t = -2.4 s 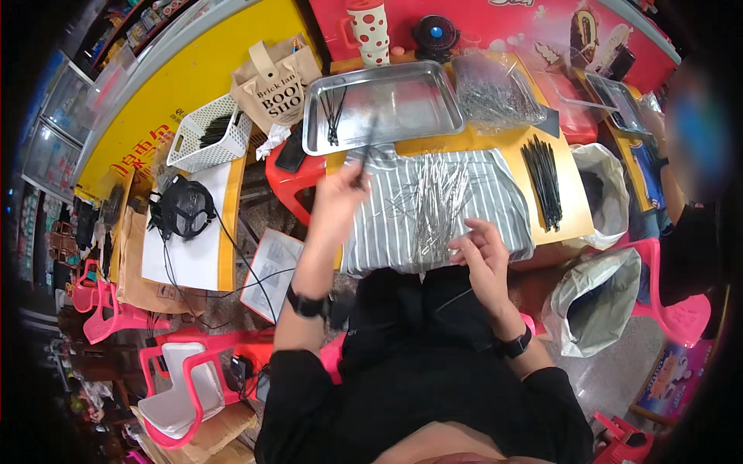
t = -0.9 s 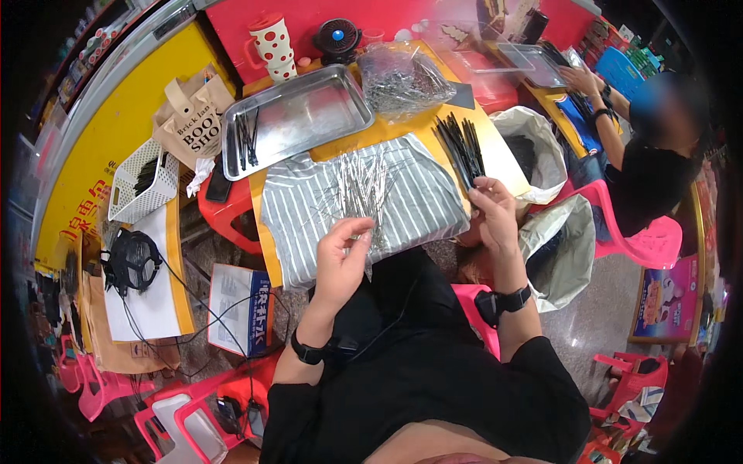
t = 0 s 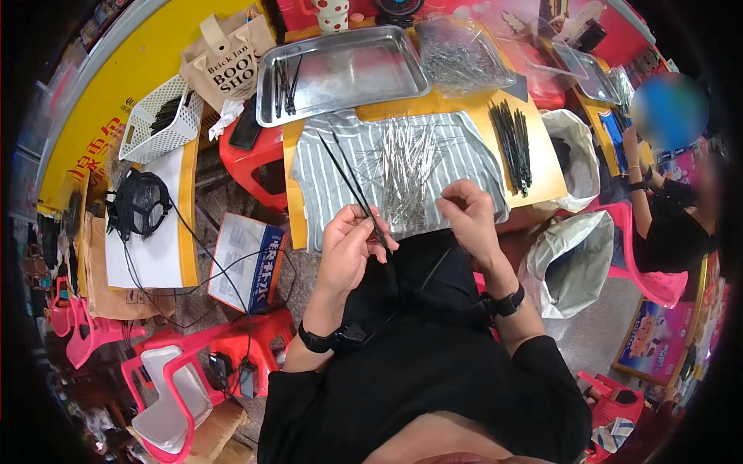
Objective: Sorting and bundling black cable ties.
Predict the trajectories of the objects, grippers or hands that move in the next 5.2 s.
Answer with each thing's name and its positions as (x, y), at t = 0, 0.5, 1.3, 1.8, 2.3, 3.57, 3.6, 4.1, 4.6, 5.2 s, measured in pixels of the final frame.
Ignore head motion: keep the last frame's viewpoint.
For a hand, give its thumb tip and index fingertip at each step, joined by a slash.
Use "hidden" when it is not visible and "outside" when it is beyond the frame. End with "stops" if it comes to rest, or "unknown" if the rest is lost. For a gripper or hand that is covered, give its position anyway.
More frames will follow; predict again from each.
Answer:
black hinged rod: (354, 191) (356, 192) (382, 200) (380, 193) (359, 196) (378, 190) (377, 190) (379, 193) (381, 195) (379, 201)
thin silver wire: hidden (417, 222) (432, 239) (428, 234) (456, 188) (466, 183) (467, 182) (414, 222) (412, 227) (425, 222)
left hand: (369, 219)/(378, 213) (374, 223)/(379, 213) (391, 239)/(396, 231) (393, 231)/(398, 224) (371, 233)/(374, 227) (392, 238)/(394, 220) (393, 239)/(396, 220) (396, 244)/(401, 224) (397, 247)/(401, 227) (382, 245)/(385, 230)
right hand: (439, 203)/(443, 200) (430, 223)/(436, 217) (435, 256)/(440, 251) (442, 234)/(442, 234) (461, 198)/(465, 188) (461, 185)/(456, 187) (461, 184)/(455, 185) (426, 203)/(419, 208) (421, 207)/(414, 211) (461, 175)/(446, 189)

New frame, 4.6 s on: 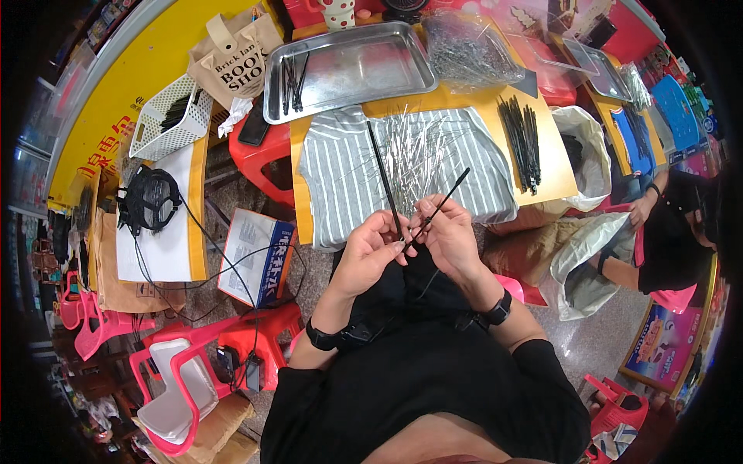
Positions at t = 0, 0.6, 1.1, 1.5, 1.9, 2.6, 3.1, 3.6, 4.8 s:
black hinged rod: (387, 190) (385, 196) (421, 213) (394, 215) (405, 203) (404, 206) (400, 207) (399, 210) (289, 83)
thin silver wire: (418, 223) (431, 218) (432, 228) (431, 233) (428, 216) (429, 210) (426, 216) (420, 217) hidden
left hand: (402, 243)/(407, 223) (388, 240)/(391, 226) (415, 230)/(426, 228) (413, 235)/(414, 231) (408, 235)/(420, 226) (403, 233)/(414, 228) (401, 236)/(410, 229) (397, 236)/(404, 228) (299, 118)/(306, 103)
right hand: (428, 203)/(421, 207) (468, 171)/(452, 185) (462, 160)/(452, 181) (463, 164)/(454, 182) (467, 169)/(451, 183) (458, 174)/(439, 176) (457, 181)/(439, 192) (447, 187)/(435, 182) (460, 210)/(461, 193)

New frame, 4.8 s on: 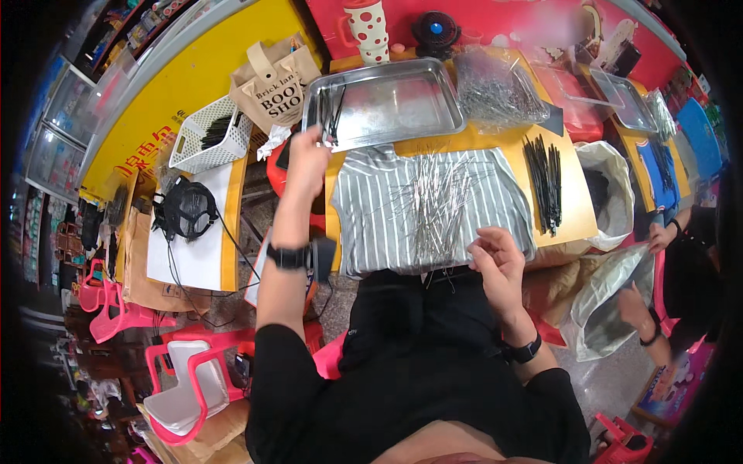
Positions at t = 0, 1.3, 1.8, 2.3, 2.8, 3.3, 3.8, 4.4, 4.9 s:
black hinged rod: hidden (482, 267) (381, 229) (421, 232) (379, 216) (429, 228) (435, 231) (430, 226) (429, 223)
thin silver wire: hidden hidden (441, 255) (453, 285) (481, 285) (448, 298) (453, 276) (458, 246) (449, 253)
left hand: (330, 153)/(338, 140) (469, 269)/(479, 264) (403, 262)/(412, 264) (429, 273)/(439, 273) (400, 259)/(407, 253) (442, 275)/(450, 275) (439, 277)/(447, 273) (433, 281)/(443, 261) (434, 281)/(444, 253)
right hand: (474, 249)/(477, 232) (495, 273)/(499, 266) (457, 271)/(466, 265) (463, 307)/(462, 288) (512, 324)/(503, 305) (449, 308)/(447, 299) (494, 233)/(495, 231) (466, 241)/(464, 236) (462, 245)/(459, 242)

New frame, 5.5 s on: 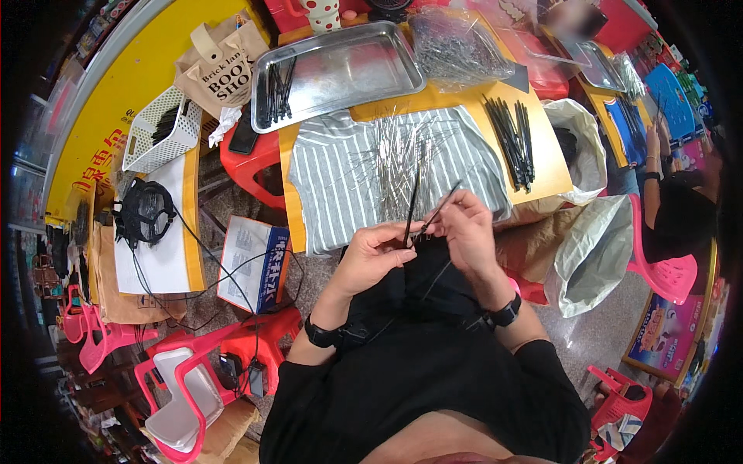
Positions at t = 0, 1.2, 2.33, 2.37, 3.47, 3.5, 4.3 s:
left hand: (411, 257)/(420, 228) (408, 243)/(418, 239) (413, 238)/(419, 229) (411, 237)/(418, 228) (208, 126)/(205, 97) unknown
right hand: (448, 200)/(444, 204) (471, 195)/(462, 197) (433, 217)/(438, 203) (431, 217)/(435, 202) (540, 174)/(544, 169) (535, 172)/(539, 167) (535, 180)/(540, 175)

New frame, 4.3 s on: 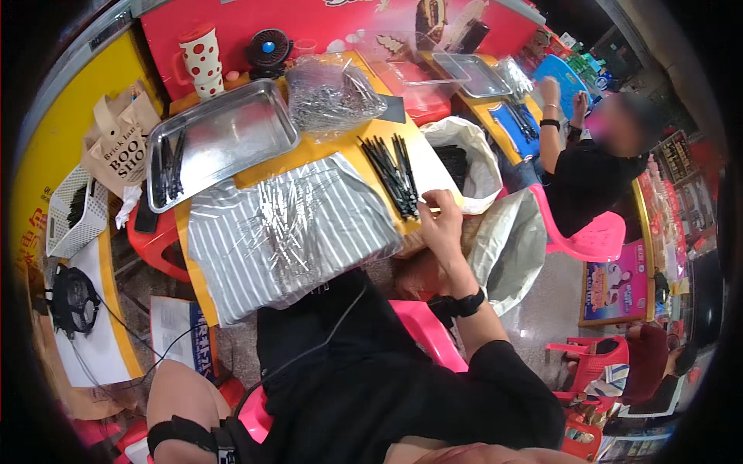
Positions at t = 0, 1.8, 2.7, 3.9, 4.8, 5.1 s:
black hinged rod: hidden hidden (403, 165) (257, 245) (268, 245) (273, 246)
thin silver wire: hidden hidden hidden hidden (366, 286) (348, 253)
right hand: (420, 205)/(425, 198) (414, 190)/(416, 179) (408, 188)/(410, 178) (339, 258)/(341, 254) (382, 291)/(385, 285) (358, 266)/(358, 256)

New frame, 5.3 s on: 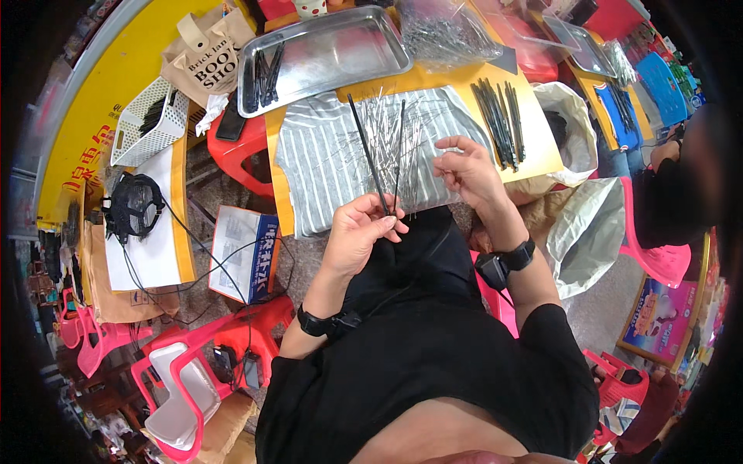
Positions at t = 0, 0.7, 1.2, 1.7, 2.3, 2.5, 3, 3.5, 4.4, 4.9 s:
black hinged rod: (371, 162) (390, 163) (393, 163) (408, 176) (427, 192) (421, 191) (414, 183) (416, 183) (420, 186) (339, 145)
thin silver wire: (439, 162) (453, 173) (424, 185) (424, 188) (439, 199) (437, 203) (433, 194) (433, 190) (437, 195) hidden
left hand: (393, 220)/(397, 202) (400, 226)/(407, 195) (402, 228)/(412, 197) unknown
right hand: (439, 164)/(438, 150) (454, 168)/(449, 157) (443, 174)/(436, 164) (439, 176)/(433, 166) (476, 140)/(464, 150) (471, 148)/(459, 160) (471, 159)/(454, 165) (473, 155)/(458, 162) (419, 203)/(427, 194) (430, 191)/(435, 164)

